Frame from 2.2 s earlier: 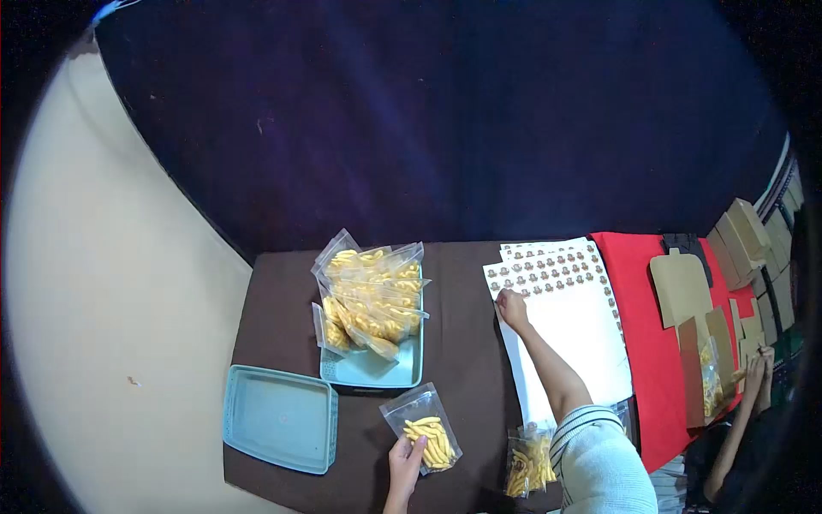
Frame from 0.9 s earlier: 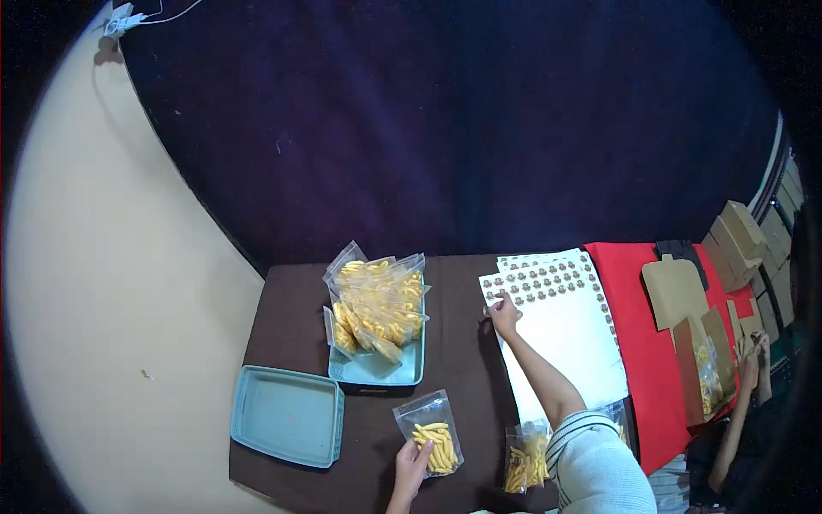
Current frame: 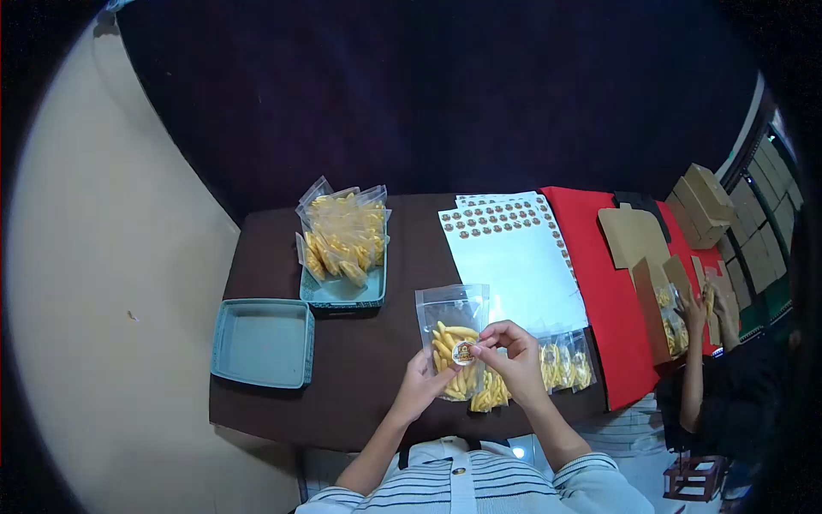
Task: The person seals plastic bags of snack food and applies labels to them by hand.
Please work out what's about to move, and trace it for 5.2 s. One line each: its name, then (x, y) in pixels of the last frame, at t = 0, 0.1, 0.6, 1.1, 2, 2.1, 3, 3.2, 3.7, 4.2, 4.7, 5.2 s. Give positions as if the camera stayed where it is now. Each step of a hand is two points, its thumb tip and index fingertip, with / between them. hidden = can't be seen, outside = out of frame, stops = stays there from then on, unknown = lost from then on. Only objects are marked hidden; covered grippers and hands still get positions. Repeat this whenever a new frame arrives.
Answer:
clear zip bag of yellow snack sticks: (453, 339) (459, 346) (461, 356) (458, 357) (454, 350) (447, 350) (458, 361) stops
round logo sticker: (464, 352) (464, 358) (466, 368) (463, 368) (487, 379) (500, 377) (466, 372) stops
left hand: (458, 365)/(454, 343) (463, 372)/(459, 347) (463, 382)/(462, 358) (463, 381)/(460, 359) (460, 371)/(457, 352) (453, 367)/(451, 349) (465, 385)/(461, 364) (465, 385)/(461, 364) (460, 381)/(457, 363) (452, 365)/(458, 363) (440, 361)/(457, 363) (449, 367)/(459, 366)
right hand: (475, 349)/(481, 337) (476, 355)/(484, 346) (476, 365)/(486, 360) (474, 365)/(483, 362) (496, 377)/(512, 375) (512, 373)/(528, 368) (477, 367)/(487, 364) (476, 369)/(489, 364) (484, 358)/(506, 338) (465, 361)/(473, 359) (469, 362)/(476, 365) (470, 368)/(470, 368)

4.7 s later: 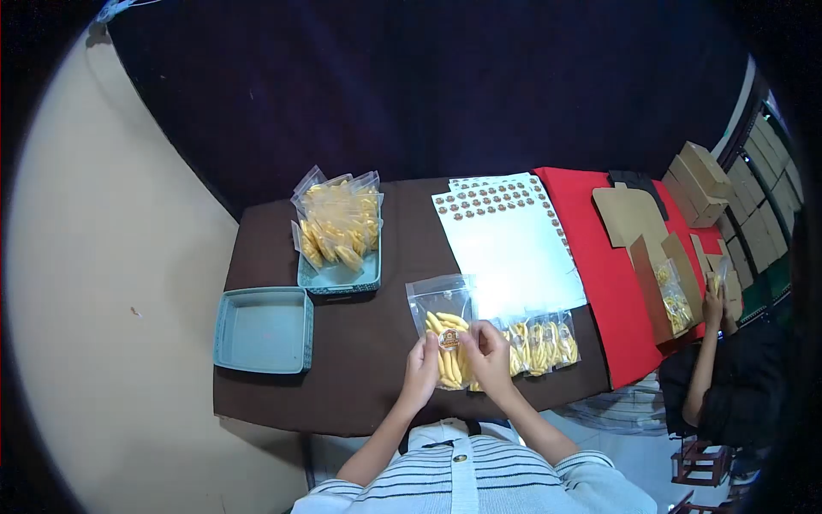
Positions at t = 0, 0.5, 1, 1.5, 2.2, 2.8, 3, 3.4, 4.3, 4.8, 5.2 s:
clear zip bag of yellow snack sticks: (444, 330) (446, 334) (441, 346) (437, 358) (426, 349) (447, 332) (446, 350) (431, 362) (406, 366) (456, 358) (461, 360)
round logo sticker: (448, 339) (453, 343) (438, 355) (436, 367) (424, 360) hidden hidden hidden (409, 363) (458, 362) (459, 362)
left hand: (431, 334)/(449, 337) (440, 340)/(451, 339) (420, 324)/(416, 321) (426, 332)/(423, 332) (408, 323)/(407, 323) (438, 337)/(439, 330) (426, 332)/(428, 331) (417, 337)/(418, 345) (381, 313)/(386, 329) (414, 343)/(413, 337) (467, 367)/(456, 352)
right hand: (460, 335)/(468, 338) (461, 340)/(461, 340) (469, 338)/(482, 315) (449, 340)/(455, 334) (463, 350)/(469, 344) (446, 342)/(450, 331) (455, 335)/(464, 316) (434, 357)/(444, 350) (448, 363)/(443, 336) (458, 372)/(475, 369) (535, 333)/(554, 322)

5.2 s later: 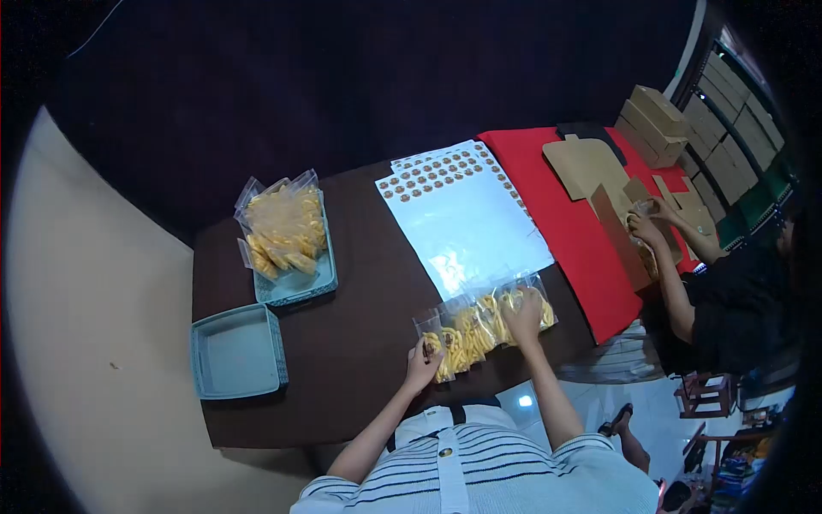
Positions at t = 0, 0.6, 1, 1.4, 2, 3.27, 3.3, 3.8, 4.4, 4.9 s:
clear zip bag of yellow snack sticks: (433, 344) (471, 340) (476, 343) (484, 345) (491, 346) (485, 350) (485, 350) (488, 350) (478, 346) (478, 346)
round logo sticker: (432, 347) (470, 344) (473, 347) (481, 347) (489, 347) (485, 350) (485, 350) (486, 351) (481, 345) (478, 340)
bunch of labeled snack bags: (495, 320) (514, 316) (518, 314) (530, 320) (536, 315) (532, 317) (533, 316) (536, 317) (527, 322) (521, 317)
left hand: (441, 351)/(427, 337) (481, 350)/(464, 333) (487, 352)/(462, 338) (492, 351)/(470, 336) (487, 347)/(464, 335) (310, 285)/(298, 277) (311, 286)/(300, 277) (499, 388)/(484, 348) (463, 344)/(441, 316) (317, 264)/(283, 261)
right hand: (503, 304)/(521, 290) (546, 315)/(570, 301) (518, 306)/(532, 292) (531, 320)/(543, 315) (485, 290)/(488, 270) (510, 304)/(510, 290) (512, 303)/(512, 290) (524, 330)/(527, 327) (519, 312)/(532, 294) (450, 291)/(454, 281)

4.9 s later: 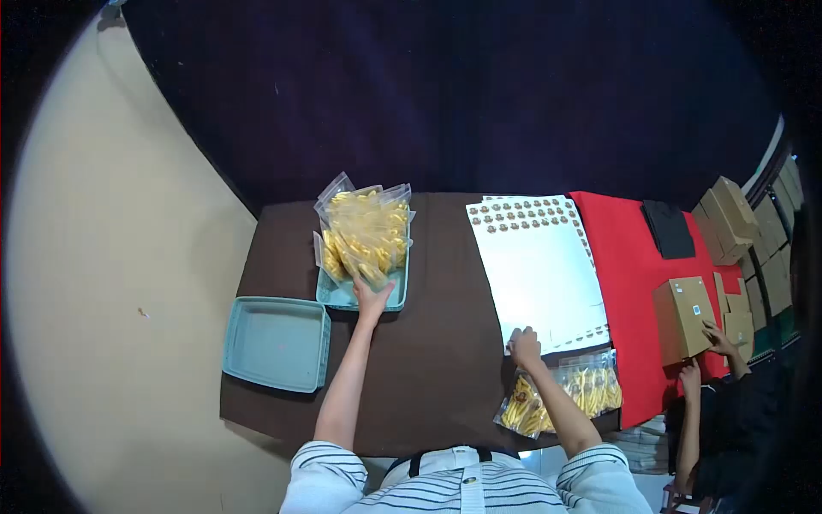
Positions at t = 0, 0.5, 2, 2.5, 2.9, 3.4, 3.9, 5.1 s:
clear zip bag of yellow snack sticks: (365, 265) (381, 277) (433, 338) (429, 346) (431, 340) (450, 338) (477, 364) (492, 370)
round logo sticker: (491, 229) (491, 229) (490, 225) (492, 224) (492, 234) (499, 318) (497, 378) (501, 384)
left hand: (392, 283)/(356, 269) (375, 289)/(364, 276) (419, 347)/(426, 346) (413, 355)/(419, 352) (417, 349)/(424, 344) (426, 338)/(445, 333) (450, 363)/(475, 355) (479, 366)/(490, 359)
right hand: (509, 344)/(516, 336) (514, 306)/(518, 302) (490, 229)/(490, 226) (489, 225)/(491, 225) (494, 234)/(498, 231) (505, 318)/(512, 300) (505, 373)/(517, 350) (513, 378)/(513, 376)

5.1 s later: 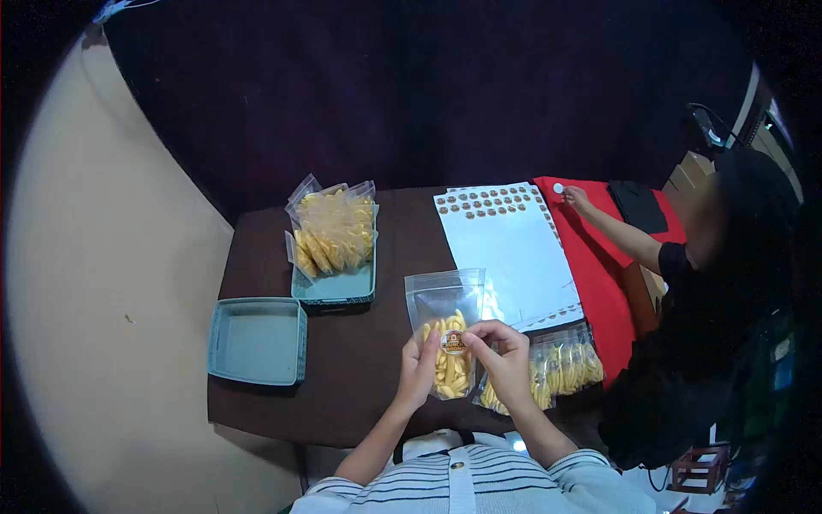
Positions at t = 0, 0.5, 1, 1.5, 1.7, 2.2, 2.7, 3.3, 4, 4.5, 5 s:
clear zip bag of yellow snack sticks: (447, 333) (440, 327) (419, 322) (442, 338) stops
left hand: (434, 331)/(447, 326) (432, 329)/(437, 320) (402, 319)/(418, 315) (426, 337)/(439, 332) (431, 340)/(443, 334) (426, 337)/(439, 330) (427, 340)/(438, 333) (432, 345)/(439, 334) (446, 348)/(447, 332) stops
right hand: (467, 338)/(467, 337) (469, 347)/(479, 334) (474, 349)/(479, 348) (460, 350)/(466, 335) (461, 353)/(474, 345) (463, 359)/(477, 350) (456, 352)/(473, 347) (452, 354)/(473, 349) (455, 341)/(463, 344) (460, 337)/(462, 345) (462, 334)/(465, 347)

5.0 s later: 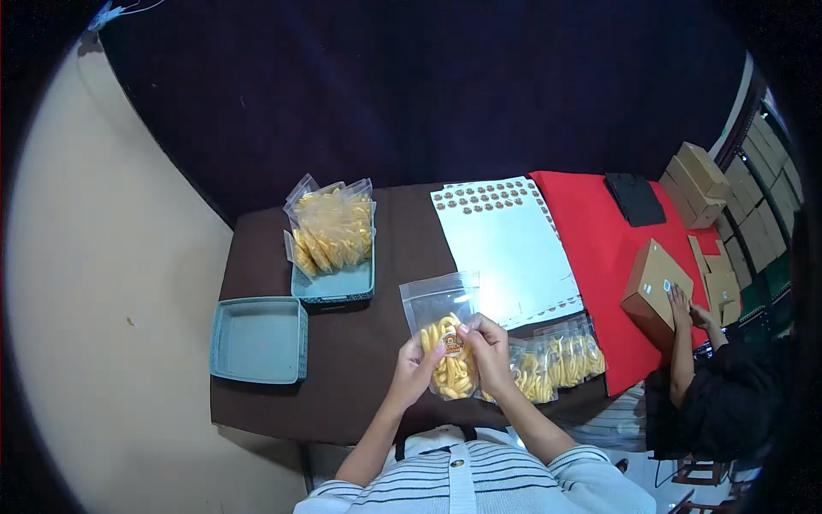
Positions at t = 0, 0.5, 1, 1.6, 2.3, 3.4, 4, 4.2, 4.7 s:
clear zip bag of yellow snack sticks: (444, 334) (446, 333) (437, 347) (419, 357) (439, 347) (426, 384) (478, 373) (480, 371) (485, 366)
round logo sticker: (452, 343) (450, 344) (437, 357) (418, 370) hidden (433, 377) hidden hidden hidden
left hand: (441, 344)/(446, 328) (440, 337)/(438, 327) (427, 332)/(425, 330) (400, 332)/(395, 333) (425, 343)/(427, 340) (398, 338)/(399, 351) (453, 368)/(452, 357) (477, 383)/(476, 369) (483, 383)/(479, 363)
right hand: (461, 326)/(465, 339) (455, 337)/(459, 341) (459, 336)/(467, 313) (460, 352)/(467, 348) (448, 352)/(455, 339) (446, 378)/(439, 358) (476, 380)/(491, 383) (501, 387)/(509, 388) (529, 387)/(536, 385)

